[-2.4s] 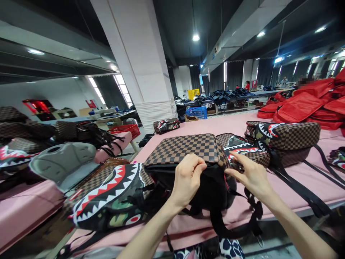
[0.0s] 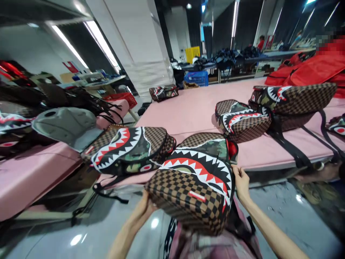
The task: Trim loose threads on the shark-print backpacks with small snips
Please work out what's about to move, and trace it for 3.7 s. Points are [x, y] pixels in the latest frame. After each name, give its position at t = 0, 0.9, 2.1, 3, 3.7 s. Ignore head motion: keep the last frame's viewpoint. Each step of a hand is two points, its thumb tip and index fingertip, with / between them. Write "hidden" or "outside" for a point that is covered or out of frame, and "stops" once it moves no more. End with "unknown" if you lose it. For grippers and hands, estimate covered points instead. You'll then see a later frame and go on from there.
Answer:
checkered shark-print backpack: [193, 181] [208, 180] [211, 171] [208, 172] [204, 174]
small black thread snips: hidden hidden [227, 144] [244, 147] [244, 149]
left hand: [148, 185]/[161, 184] [185, 185]/[175, 175] [218, 144]/[218, 147] [226, 188]/[227, 191] [226, 206]/[228, 206]
right hand: [234, 167]/[232, 166] [237, 160]/[235, 160] [227, 147]/[226, 147] [244, 150]/[246, 145] [223, 171]/[222, 164]

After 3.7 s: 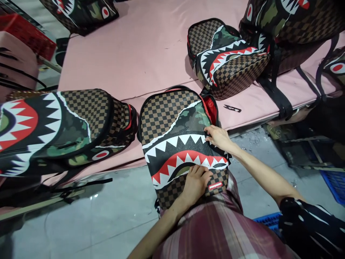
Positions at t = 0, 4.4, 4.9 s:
checkered shark-print backpack: [182, 147] hidden [172, 143]

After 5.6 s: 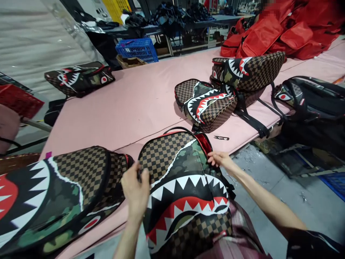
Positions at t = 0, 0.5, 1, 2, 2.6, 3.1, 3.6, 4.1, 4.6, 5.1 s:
checkered shark-print backpack: [184, 193] [185, 195] [192, 199] [205, 209] [187, 207] [192, 206] [191, 203] [189, 205] [186, 206] [192, 200]
left hand: [152, 170]/[147, 162] [143, 172]/[139, 175] [141, 179]/[140, 180] [174, 202]/[166, 233] [140, 190]/[143, 190] [140, 184]/[144, 188] [139, 174]/[136, 165] outside outside [196, 189]/[198, 183]
right hand: [207, 156]/[202, 157] [208, 166]/[216, 166] [213, 169]/[222, 166] [220, 157]/[218, 155] [205, 167]/[214, 167] [207, 166]/[216, 165] unknown

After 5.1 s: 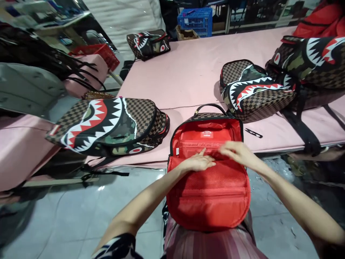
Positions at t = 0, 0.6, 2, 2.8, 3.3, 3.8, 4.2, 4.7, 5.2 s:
checkered shark-print backpack: [208, 171] [204, 169] [208, 165] [207, 169] [208, 171] [236, 171] [230, 177] [227, 161] [230, 179]
small black thread snips: [254, 133] [254, 133] hidden [262, 147] [262, 150] [261, 156] [259, 152] [264, 138] [262, 155]
left hand: [214, 165]/[216, 162] [188, 152]/[185, 147] [201, 157]/[198, 158] [205, 156]/[200, 161] [171, 150]/[178, 154] [200, 171]/[198, 181] [220, 166]/[217, 160] [243, 191]/[235, 187] [209, 179]/[208, 179]
right hand: [218, 155]/[216, 156] [212, 151]/[213, 150] [220, 119]/[215, 114] [261, 144]/[259, 147] [250, 160]/[242, 165] [252, 159]/[252, 139] [247, 153]/[249, 137] [252, 141]/[254, 133] [251, 156]/[252, 144]

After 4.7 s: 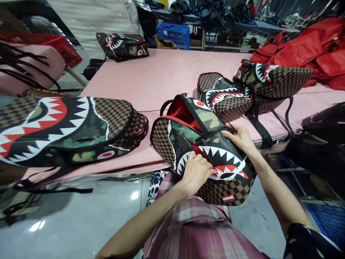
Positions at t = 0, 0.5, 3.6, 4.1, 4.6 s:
checkered shark-print backpack: [204, 151] [206, 164] hidden [195, 121] [190, 123]
small black thread snips: [230, 130] [229, 143] [311, 115] [224, 88] [237, 85]
left hand: [216, 172]/[211, 172] [188, 165]/[187, 166] unknown
right hand: [222, 132]/[223, 127] [221, 144]/[222, 135] [283, 104]/[277, 97] [232, 88]/[213, 76] [221, 88]/[221, 77]

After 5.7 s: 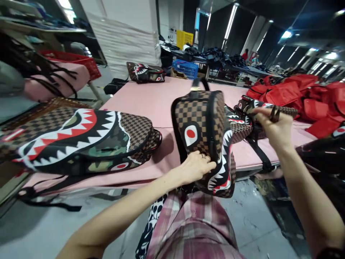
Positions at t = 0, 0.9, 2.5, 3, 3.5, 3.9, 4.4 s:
checkered shark-print backpack: [205, 140] [202, 159] [200, 154] [206, 180] [205, 189] [203, 190] [199, 182]
small black thread snips: [274, 114] [209, 168] hidden [222, 149] [219, 170] [222, 204] hidden
left hand: [210, 169]/[209, 168] [168, 171]/[166, 165] [175, 159]/[178, 166] [207, 141]/[197, 133] [209, 162]/[220, 145] [207, 168]/[214, 154] [195, 207]/[195, 204]
right hand: [255, 115]/[253, 111] [204, 170]/[201, 166] [182, 173]/[180, 177] [217, 150]/[216, 153] [216, 174]/[216, 174] [219, 199]/[214, 201] [215, 208]/[208, 209]

